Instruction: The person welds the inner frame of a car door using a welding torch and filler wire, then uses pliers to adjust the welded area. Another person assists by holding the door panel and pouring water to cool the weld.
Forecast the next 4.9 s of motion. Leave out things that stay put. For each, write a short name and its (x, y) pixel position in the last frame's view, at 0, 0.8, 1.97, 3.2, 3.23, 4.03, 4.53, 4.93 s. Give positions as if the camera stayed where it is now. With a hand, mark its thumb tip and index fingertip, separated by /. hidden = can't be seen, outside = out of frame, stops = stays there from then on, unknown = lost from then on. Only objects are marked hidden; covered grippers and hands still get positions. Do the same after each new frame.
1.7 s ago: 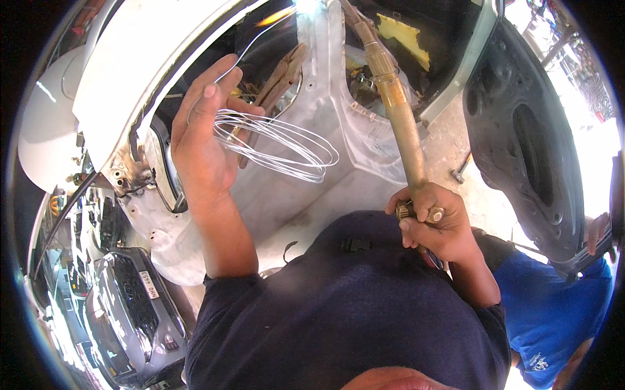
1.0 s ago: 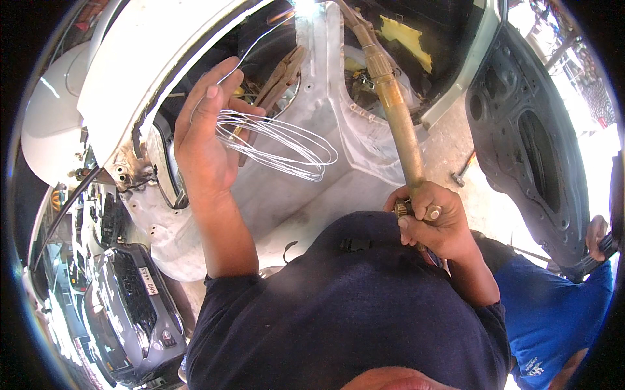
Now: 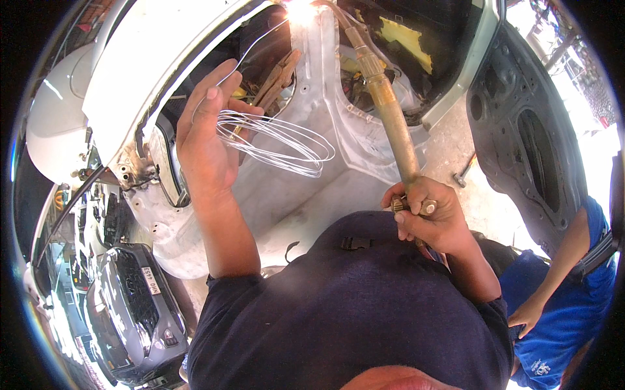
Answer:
coil of silver filler wire: (273, 141) (277, 142) (279, 138) (282, 137) (282, 136) (282, 130) stops
left hand: (211, 85)/(225, 68) (216, 85)/(228, 67) (220, 82)/(233, 65) (223, 81)/(236, 63) (223, 81)/(236, 63) (226, 74)/(239, 56) stops

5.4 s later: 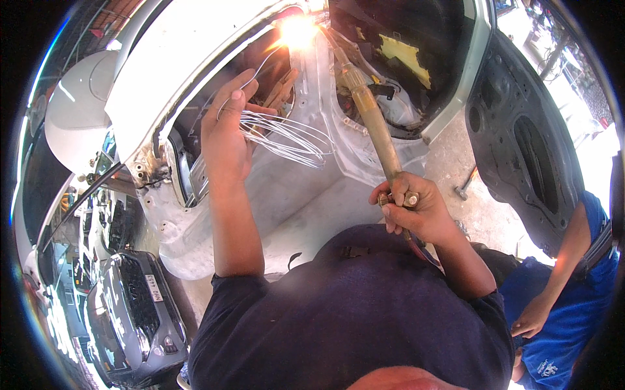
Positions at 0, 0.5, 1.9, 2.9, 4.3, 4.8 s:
left hand: (238, 88)/(245, 75) (237, 90)/(246, 75) (243, 87)/(251, 71) (247, 86)/(255, 71) (253, 89)/(260, 72) (253, 90)/(261, 73)

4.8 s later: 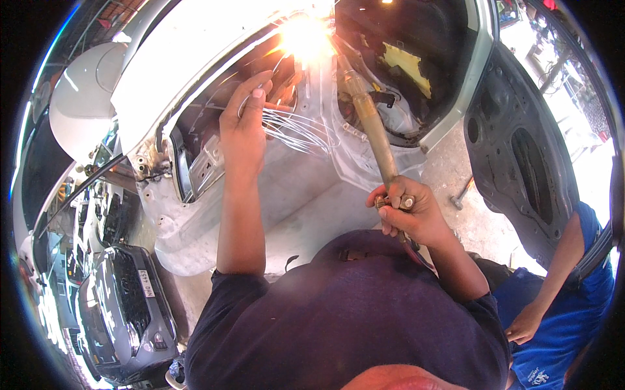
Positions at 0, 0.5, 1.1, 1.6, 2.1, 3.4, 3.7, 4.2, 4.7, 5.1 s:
brass gas welding torch: (372, 122) (371, 121) (371, 122) (371, 122) (372, 122) (372, 123) (372, 123) (372, 123) (381, 121) (492, 124)
coil of silver filler wire: (292, 130) (293, 127) (294, 127) (295, 126) (296, 126) (298, 127) (299, 127) (299, 125) (292, 132) (277, 196)
left hand: (258, 91)/(267, 75) (258, 90)/(267, 73) (265, 90)/(273, 73) (264, 89)/(274, 71) (266, 89)/(275, 73) (269, 89)/(279, 74) (270, 88)/(277, 75) (271, 87)/(279, 74) (258, 96)/(264, 80) (202, 153)/(239, 138)

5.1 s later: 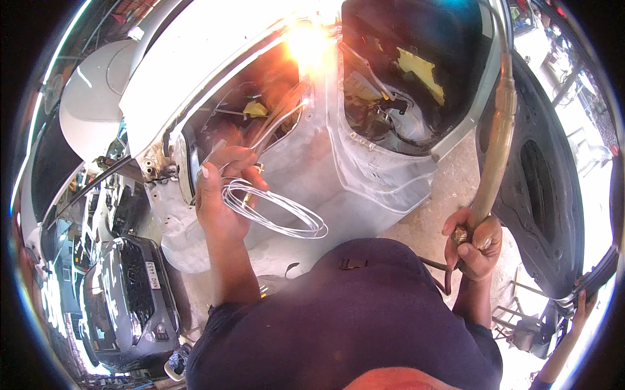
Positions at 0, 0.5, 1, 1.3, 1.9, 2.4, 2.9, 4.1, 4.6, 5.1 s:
brass gas welding torch: (499, 141) (465, 147) (452, 143) (449, 133) (398, 118) (391, 117) stops
coil of silver filler wire: (274, 208) (315, 187) (293, 157) (322, 197) (345, 134) (354, 135) (358, 133) stops
left hand: (203, 164)/(240, 149) (302, 159)/(308, 128) (291, 161)/(281, 157) (318, 140)/(317, 151) (324, 74)/(328, 84) (329, 74)/(332, 86) (331, 74)/(334, 85) (334, 73)/(337, 84) stops
right hand: (461, 247)/(476, 244) (452, 243)/(461, 240) (449, 232)/(459, 232) (448, 220)/(459, 220) (408, 199)/(420, 194) (402, 196)/(413, 190) (400, 194)/(410, 188) stops

